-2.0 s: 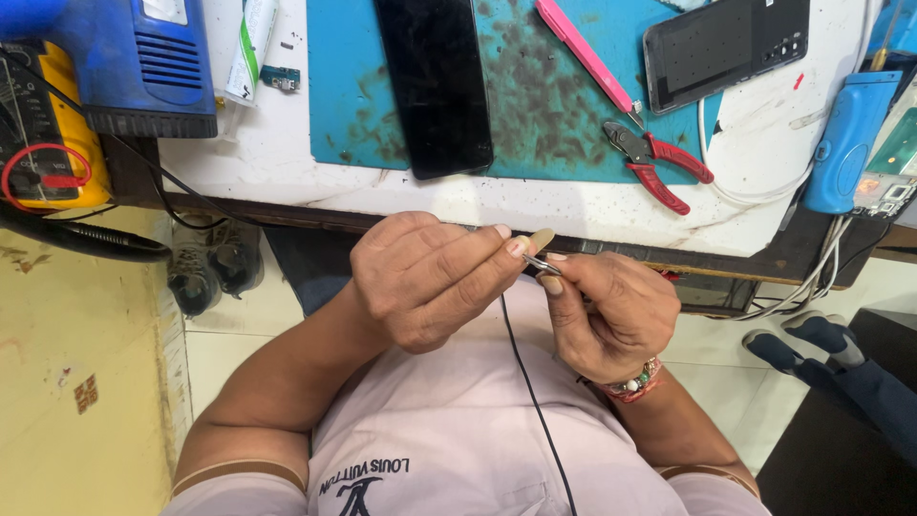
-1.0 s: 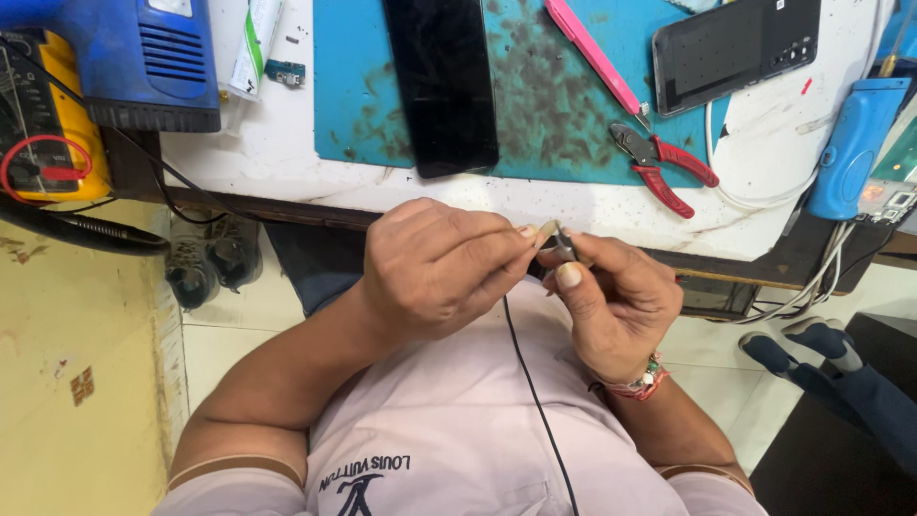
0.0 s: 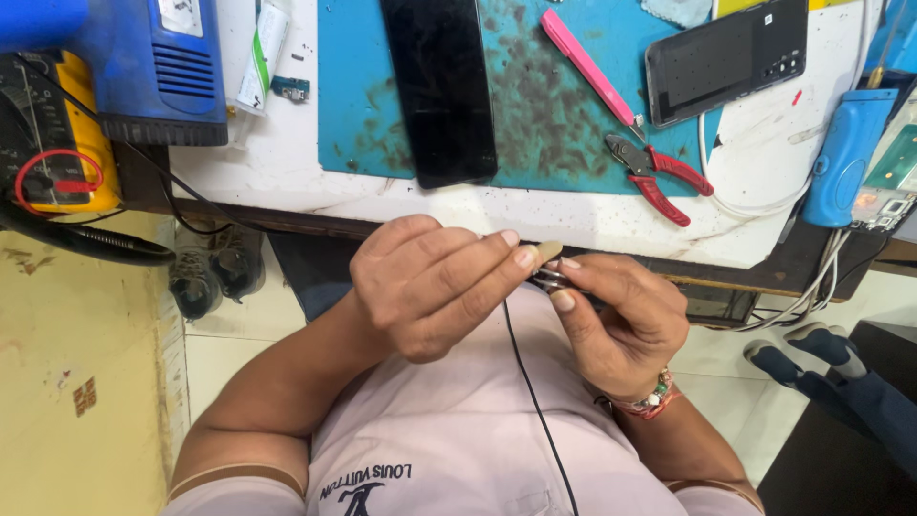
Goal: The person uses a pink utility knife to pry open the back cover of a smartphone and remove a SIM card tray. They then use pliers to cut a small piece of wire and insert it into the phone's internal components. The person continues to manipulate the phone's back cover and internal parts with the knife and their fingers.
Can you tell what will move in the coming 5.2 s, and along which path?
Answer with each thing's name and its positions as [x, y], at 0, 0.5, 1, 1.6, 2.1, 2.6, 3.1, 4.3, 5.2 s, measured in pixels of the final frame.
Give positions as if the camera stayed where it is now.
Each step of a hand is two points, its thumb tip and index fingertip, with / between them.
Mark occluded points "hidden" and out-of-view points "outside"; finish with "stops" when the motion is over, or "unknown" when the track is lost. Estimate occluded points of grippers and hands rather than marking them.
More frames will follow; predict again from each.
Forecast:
black smartphone without back cover: [440, 87] [440, 87] [440, 87] [440, 87] [440, 87] [440, 87] [440, 87] [452, 79] [522, 212]
metal tweezers: [553, 281] [553, 288] [553, 284] [636, 134] [697, 90] stops
tiny metal phone part: hidden hidden hidden [525, 231] [528, 244] [532, 257] [525, 248] hidden hidden
left hand: [499, 271]/[528, 242] [508, 285]/[532, 253] [522, 279]/[534, 253] [518, 246]/[517, 237] [522, 262]/[525, 257] [532, 285]/[526, 288] [526, 280]/[528, 290] [441, 122]/[423, 63] [460, 228]/[503, 196]
right hand: [561, 288]/[569, 260] [557, 290]/[570, 271] [566, 277]/[575, 267] [637, 156]/[646, 142] [577, 212]/[585, 181] [552, 261]/[579, 231] [549, 276]/[533, 264] [526, 179]/[516, 175] [565, 246]/[587, 240]

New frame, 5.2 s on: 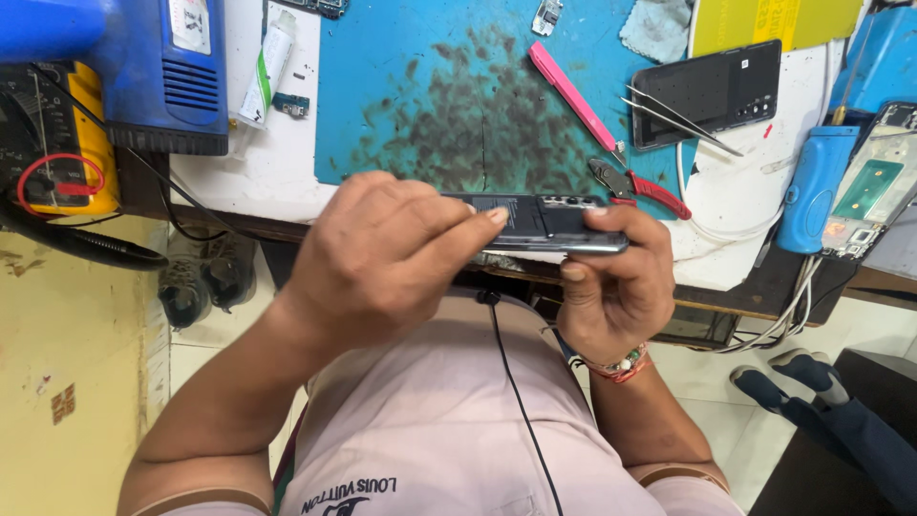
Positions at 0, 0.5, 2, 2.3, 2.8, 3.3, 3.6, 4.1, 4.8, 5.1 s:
black smartphone without back cover: [519, 224] [477, 159] [509, 210] [499, 165] [496, 166] [477, 168] [465, 169] [451, 173] [460, 169] [459, 171]
left hand: [459, 237]/[500, 208] [480, 195]/[476, 159] [479, 233]/[494, 202] [474, 190]/[473, 162] [474, 188]/[475, 161] [469, 190]/[469, 163] [468, 192]/[469, 165] [468, 193]/[466, 164] [470, 182]/[465, 164] [471, 183]/[466, 162]
right hand: [557, 258]/[578, 253] [503, 236]/[516, 227] [552, 243]/[577, 244] [623, 222]/[634, 211] [547, 196]/[553, 183] [506, 183]/[519, 160] [492, 175]/[490, 154] [474, 176]/[462, 151] [492, 180]/[485, 164] [494, 180]/[484, 168]

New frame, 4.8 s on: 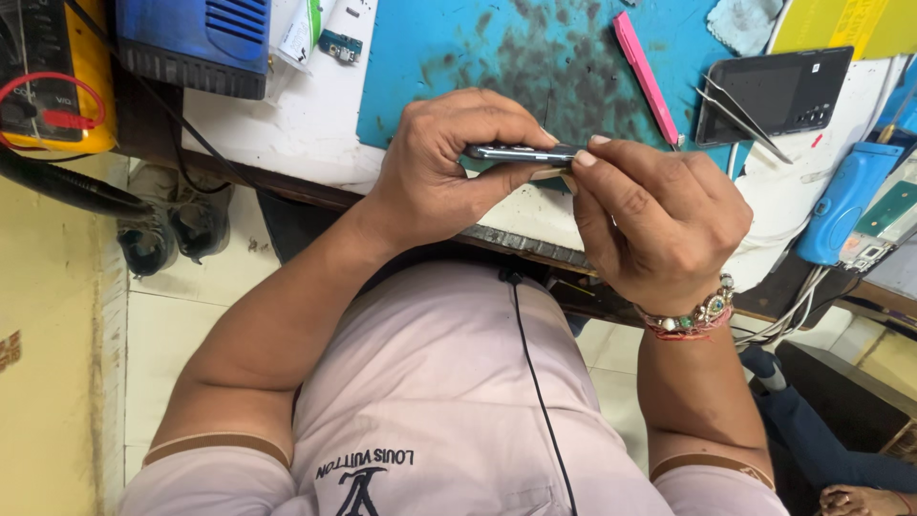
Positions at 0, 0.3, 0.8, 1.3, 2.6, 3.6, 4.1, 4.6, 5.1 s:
right hand: [577, 169]/[583, 153] [580, 170]/[582, 157] [595, 161]/[632, 127] [593, 156]/[629, 129] [631, 145]/[641, 140] [591, 149]/[614, 138] [576, 155]/[583, 150] [581, 169]/[607, 142] [578, 161]/[591, 145]

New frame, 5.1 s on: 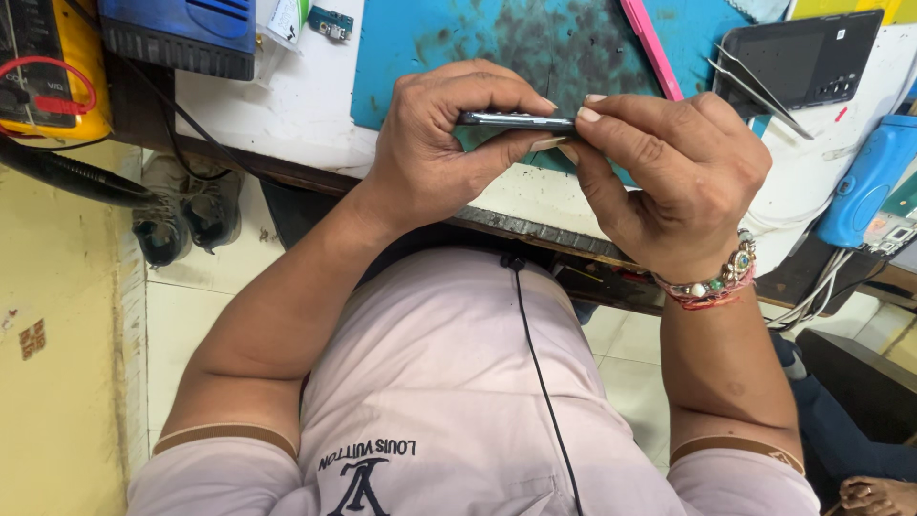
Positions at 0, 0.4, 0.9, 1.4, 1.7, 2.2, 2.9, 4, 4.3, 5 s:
black smartphone without back cover: [545, 123] [545, 124] [547, 126] [550, 133] [558, 138] [567, 145] [564, 144] [560, 141] [555, 139] [546, 133]
left hand: [546, 137]/[549, 114] [545, 137]/[547, 114] [545, 140]/[550, 114] [548, 148]/[550, 123] [550, 161]/[555, 130] [549, 165]/[559, 139] [549, 158]/[559, 136] [548, 162]/[557, 135] [544, 155]/[552, 132] [546, 148]/[550, 123]
right hand: [574, 138]/[584, 118] [570, 140]/[585, 117] [581, 119]/[611, 101] [633, 131]/[695, 120] [625, 143]/[683, 137] [605, 165]/[662, 157] [582, 155]/[622, 155] [589, 152]/[613, 173] [591, 147]/[598, 156] [565, 145]/[570, 132]

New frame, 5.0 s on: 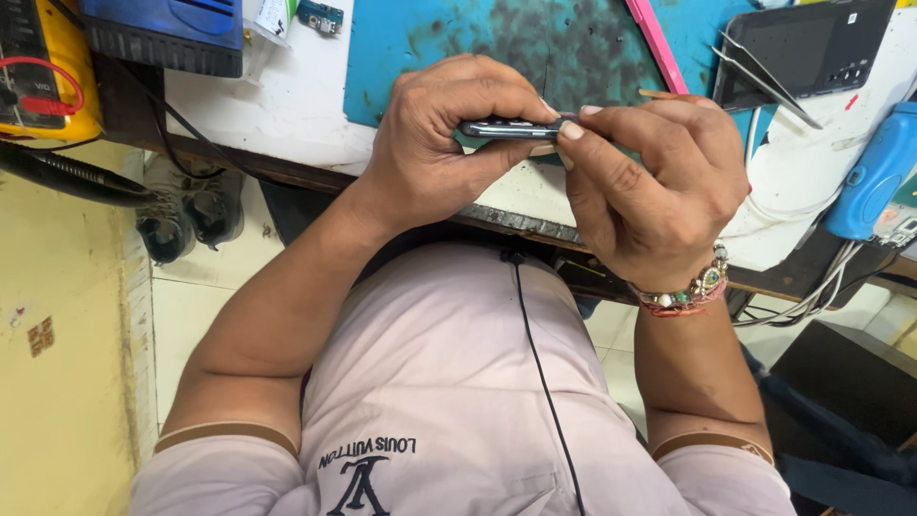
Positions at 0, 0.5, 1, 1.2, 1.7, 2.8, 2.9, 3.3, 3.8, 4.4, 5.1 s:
black smartphone without back cover: [542, 129] [544, 126] [543, 120] [542, 119] [554, 123] [612, 208] [611, 209] [609, 210] [613, 211] [614, 212] [581, 166]
left hand: [543, 144]/[547, 118] [540, 142]/[545, 112] [543, 135]/[546, 112] [541, 132]/[545, 109] [546, 141]/[550, 111] [575, 288]/[561, 112] [575, 287]/[561, 109] [572, 286]/[566, 110] [569, 296]/[568, 110] [566, 298]/[561, 117] [577, 253]/[549, 91]
right hand: [562, 141]/[566, 128] [573, 132]/[599, 112] [578, 133]/[573, 113] [590, 138]/[572, 111] [586, 130]/[598, 103] [599, 265]/[603, 265] [598, 262]/[602, 265] [597, 266]/[602, 267] [603, 262]/[606, 267] [604, 263]/[607, 269] [621, 218]/[652, 204]

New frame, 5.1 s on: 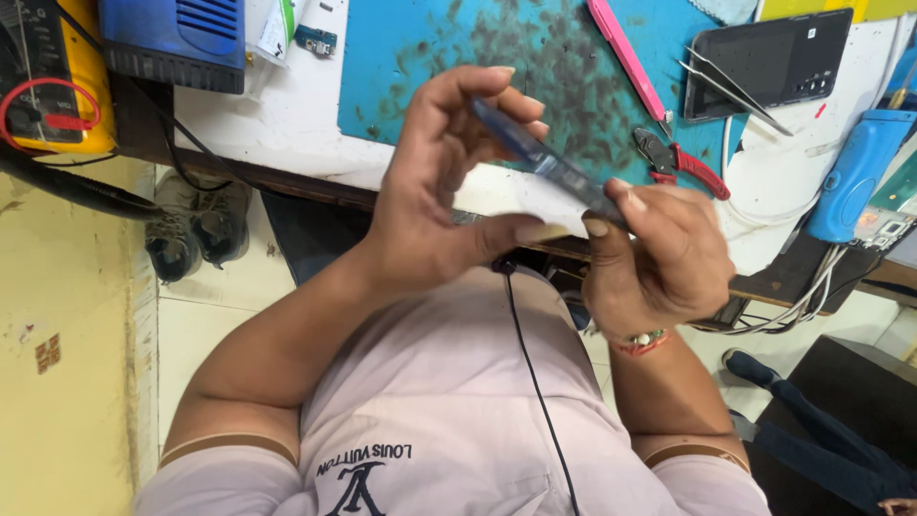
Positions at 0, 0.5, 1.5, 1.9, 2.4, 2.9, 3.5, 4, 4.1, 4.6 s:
black smartphone without back cover: [552, 166] [500, 169] [498, 179] [501, 176] [500, 161] [540, 134] [492, 40] [497, 53] [500, 55] [508, 65]
pink utility knife: [626, 60] [626, 60] [626, 60] [626, 60] [626, 60] [626, 60] [728, 35] [695, 153] [687, 163] [604, 188]
left hand: [548, 245]/[515, 96] [514, 165]/[520, 154] [522, 185]/[525, 173] [523, 186]/[527, 174] [521, 176]/[523, 159] [562, 157]/[564, 132] [535, 63]/[523, 46] [544, 78]/[531, 58] [547, 78]/[530, 58] [552, 79]/[527, 72]
right hand: [595, 216]/[623, 200] [570, 195]/[592, 189] [561, 205]/[582, 203] [561, 209]/[581, 206] [551, 206]/[594, 173] [558, 187]/[593, 187] [712, 50]/outside [643, 128]/[684, 106] [623, 133]/[667, 106] [572, 127]/[589, 102]

